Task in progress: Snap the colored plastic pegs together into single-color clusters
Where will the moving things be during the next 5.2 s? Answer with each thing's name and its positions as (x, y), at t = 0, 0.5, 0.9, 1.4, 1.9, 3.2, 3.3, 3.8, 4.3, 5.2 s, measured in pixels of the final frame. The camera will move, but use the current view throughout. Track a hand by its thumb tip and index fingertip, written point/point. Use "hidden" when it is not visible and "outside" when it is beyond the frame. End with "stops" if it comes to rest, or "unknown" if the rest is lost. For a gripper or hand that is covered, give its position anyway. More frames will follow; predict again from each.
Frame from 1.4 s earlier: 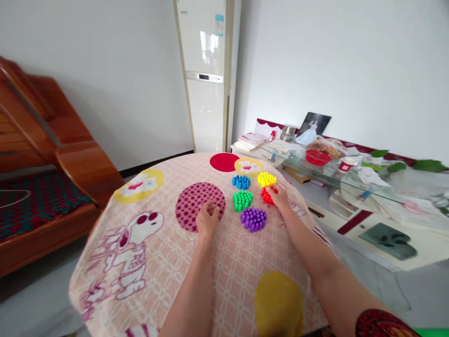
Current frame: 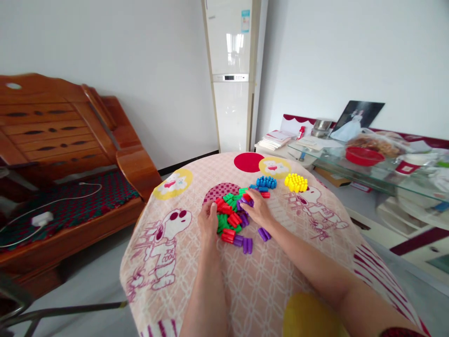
purple peg bunch: (244, 223) (250, 252) stops
blue peg bunch: (266, 183) (261, 186) (248, 207) (251, 256) stops
yellow peg bunch: (296, 183) (296, 183) (296, 183) (294, 178) (270, 194) (241, 218) (248, 235) stops
yellow peg block: hidden hidden hidden hidden hidden (267, 176) (267, 176) (247, 183) (208, 196) (208, 196)
right hand: (240, 205)/(241, 191) (257, 173)/(259, 171) (240, 195)/(239, 194) (277, 176)/(278, 168) (266, 185)/(265, 183) (226, 195)/(223, 185) (235, 185)/(233, 177) (239, 183)/(238, 183) (251, 208)/(249, 198) (267, 212)/(261, 207)

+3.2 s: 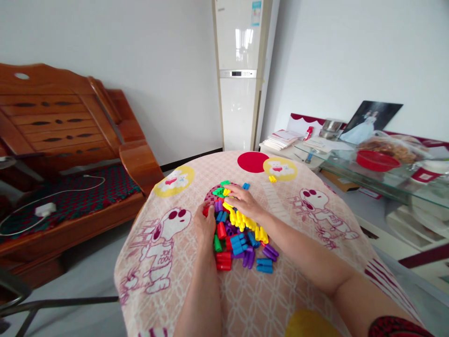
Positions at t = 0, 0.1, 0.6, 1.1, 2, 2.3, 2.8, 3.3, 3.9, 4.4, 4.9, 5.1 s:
yellow peg bunch: (243, 221) (249, 240) stops
green peg block: hidden hidden hidden hidden hidden hidden (217, 195) (223, 205) (256, 197) (277, 200) (280, 207) (279, 207)
yellow peg block: (272, 178) (272, 178) (250, 183) (210, 195) stops
left hand: (211, 206)/(210, 202) (211, 205)/(210, 202) (211, 206)/(209, 202) (211, 206)/(211, 201) (209, 202)/(210, 197) (213, 190)/(214, 184) (207, 198)/(208, 194) (219, 206)/(220, 201) (253, 200)/(251, 197) (252, 196)/(253, 198) (245, 193)/(249, 195) (244, 194)/(247, 193)
right hand: (228, 196)/(226, 185) (238, 186)/(236, 177) (243, 184)/(242, 183) (254, 211)/(253, 200) (271, 217)/(265, 210) (271, 217)/(266, 212) (271, 216)/(266, 213) (271, 216)/(266, 215) (272, 212)/(265, 208) (278, 204)/(274, 203) (280, 211)/(276, 205) (278, 211)/(275, 209)

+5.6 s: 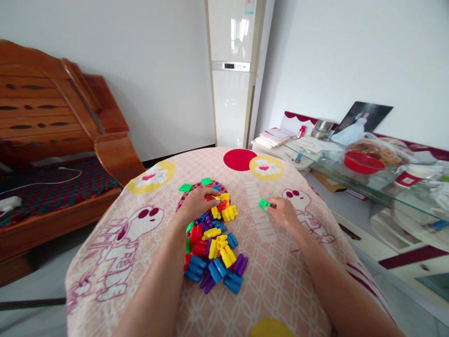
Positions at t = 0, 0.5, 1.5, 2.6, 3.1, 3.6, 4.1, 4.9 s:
green peg block: (264, 203) (284, 190) stops
green peg block: (206, 182) (206, 182) (206, 182) (248, 202) (294, 188) (289, 192) stops
green peg block: hidden hidden hidden hidden hidden (201, 198) (217, 200) (245, 203)
left hand: (220, 201)/(221, 197) (202, 195)/(205, 191) (190, 192)/(195, 185) (245, 203)/(249, 196) (199, 187)/(199, 182) (184, 193)/(189, 187) (196, 201)/(202, 191) (242, 202)/(244, 200)
right hand: (266, 207)/(266, 211) (285, 194)/(285, 196) (284, 195)/(287, 196) (253, 203)/(248, 202) (298, 187)/(295, 187) (297, 186)/(295, 186) (289, 187)/(286, 184) (251, 206)/(246, 205)

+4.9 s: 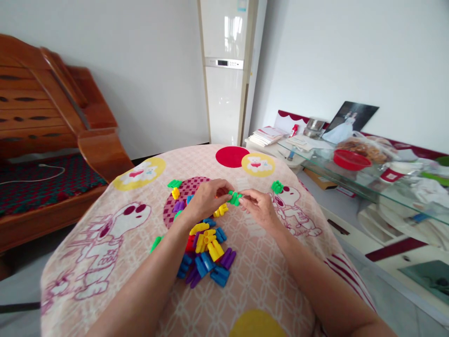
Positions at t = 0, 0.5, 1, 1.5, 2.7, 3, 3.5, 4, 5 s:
green peg block: (235, 198) (289, 179) (281, 186) hidden hidden (279, 187) (279, 187) hidden hidden
green peg block: (175, 183) (175, 183) (175, 183) (175, 184) (253, 194) (284, 189) stops
green peg block: (178, 215) (178, 215) (178, 215) (178, 215) (178, 215) (178, 215) (178, 215) (176, 221) (239, 197)
left hand: (231, 197)/(233, 195) (172, 180)/(170, 173) (170, 191)/(176, 183) (169, 191)/(180, 188) (238, 201)/(246, 198) (196, 177)/(199, 173) (167, 196)/(169, 195) (179, 219)/(178, 216) (234, 195)/(232, 192)
right hand: (239, 201)/(235, 200) (293, 180)/(290, 181) (288, 182)/(284, 185) (278, 184)/(276, 181) (262, 191)/(259, 190) (290, 186)/(287, 185) (290, 186)/(287, 185) (276, 185)/(272, 183) (244, 204)/(243, 190)

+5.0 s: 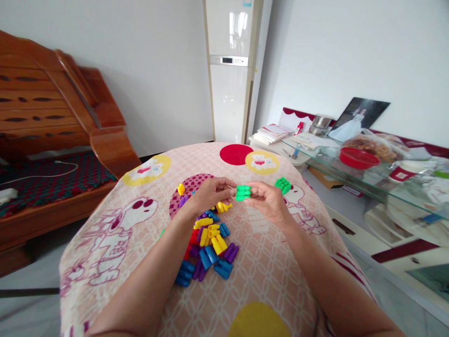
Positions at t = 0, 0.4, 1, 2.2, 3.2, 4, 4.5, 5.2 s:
purple peg bunch: (201, 268) (201, 268) (201, 268) (201, 268) (201, 268) (201, 268) (195, 261) (211, 212)
blue peg bunch: (208, 257) (208, 257) (208, 257) (208, 257) (208, 257) (208, 257) (178, 281) (215, 228)
yellow peg bunch: (212, 235) (212, 235) (212, 235) (212, 235) (212, 235) (212, 235) (214, 212) (234, 194)
green peg block: (243, 193) (264, 192) (287, 191) (287, 191) (287, 191) hidden hidden hidden
green peg block: hidden (194, 208) (194, 208) hidden (245, 185) (289, 190) (286, 191) (286, 191)
left hand: (237, 191)/(235, 189) (198, 178)/(196, 175) (180, 194)/(178, 195) (194, 210)/(194, 207) (231, 190)/(227, 191) (187, 182)/(184, 182) (185, 184)/(184, 184) (195, 220)/(203, 210)

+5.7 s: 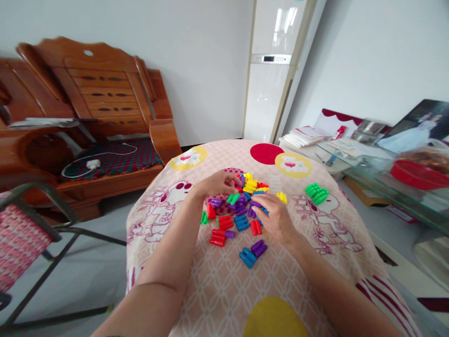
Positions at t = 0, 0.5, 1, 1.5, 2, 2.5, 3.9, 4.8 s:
green peg block: (233, 198) (265, 192) (305, 182) (308, 191) (314, 197) (314, 197) hidden hidden
green peg block: (204, 218) (204, 218) (204, 218) (204, 218) (204, 218) (194, 221) (310, 194) (308, 199)
left hand: (238, 195)/(242, 190) (270, 189)/(262, 191) (261, 183)/(254, 183) (250, 176)/(246, 176) (217, 158)/(215, 161) (207, 152)/(206, 156) (216, 159)/(214, 161) (213, 156)/(211, 160)
right hand: (254, 206)/(249, 199) (262, 199)/(262, 193) (307, 184)/(304, 179) (310, 191)/(309, 190) (254, 209)/(250, 210) (201, 224)/(199, 221) (316, 196)/(312, 199) (233, 224)/(223, 218)

